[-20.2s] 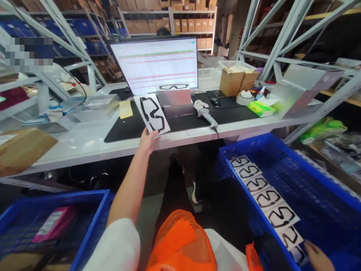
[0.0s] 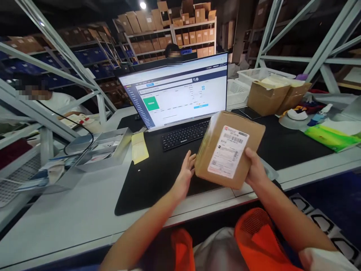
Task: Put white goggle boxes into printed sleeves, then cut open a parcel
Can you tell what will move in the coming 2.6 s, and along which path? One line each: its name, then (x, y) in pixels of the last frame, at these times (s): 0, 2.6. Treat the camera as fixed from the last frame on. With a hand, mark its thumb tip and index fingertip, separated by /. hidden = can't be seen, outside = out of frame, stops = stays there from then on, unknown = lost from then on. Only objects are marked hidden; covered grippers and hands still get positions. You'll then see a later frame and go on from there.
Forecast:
taped brown cardboard parcel: (230, 150) (190, 146)
left hand: (191, 172)/(192, 152) (165, 153)/(173, 148)
right hand: (239, 148)/(230, 142) (223, 144)/(216, 136)

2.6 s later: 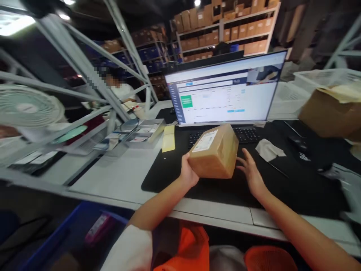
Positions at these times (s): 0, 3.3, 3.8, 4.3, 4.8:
taped brown cardboard parcel: (214, 152) hidden (199, 162) (208, 167) (208, 164)
right hand: (253, 159)/(246, 148) (234, 164)/(229, 157) (225, 174)/(234, 149) (243, 159)/(236, 157) (279, 174)/(281, 172)

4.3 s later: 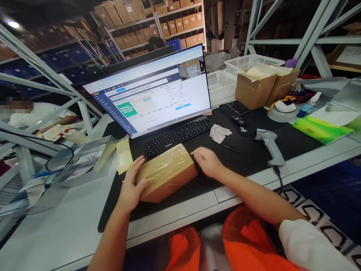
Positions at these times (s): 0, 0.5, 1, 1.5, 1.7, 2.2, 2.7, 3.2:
taped brown cardboard parcel: (166, 173) (166, 170) (158, 170) stops
black utility knife: (230, 148) (224, 149) (202, 177) (189, 179) (189, 182) (187, 179) (196, 156) (194, 173)
left hand: (148, 176)/(147, 160) (158, 185)/(171, 154) (184, 178)/(176, 157) (181, 185)/(175, 160) (182, 186)/(172, 157) (182, 184)/(173, 158) (180, 185)/(173, 159) (179, 183)/(171, 159)
right hand: (195, 153)/(191, 152) (232, 151)/(233, 149) (212, 175)/(207, 168) (198, 180)/(194, 171) (198, 181)/(193, 172) (196, 178)/(192, 169) (206, 153)/(204, 147) (204, 171)/(199, 163)

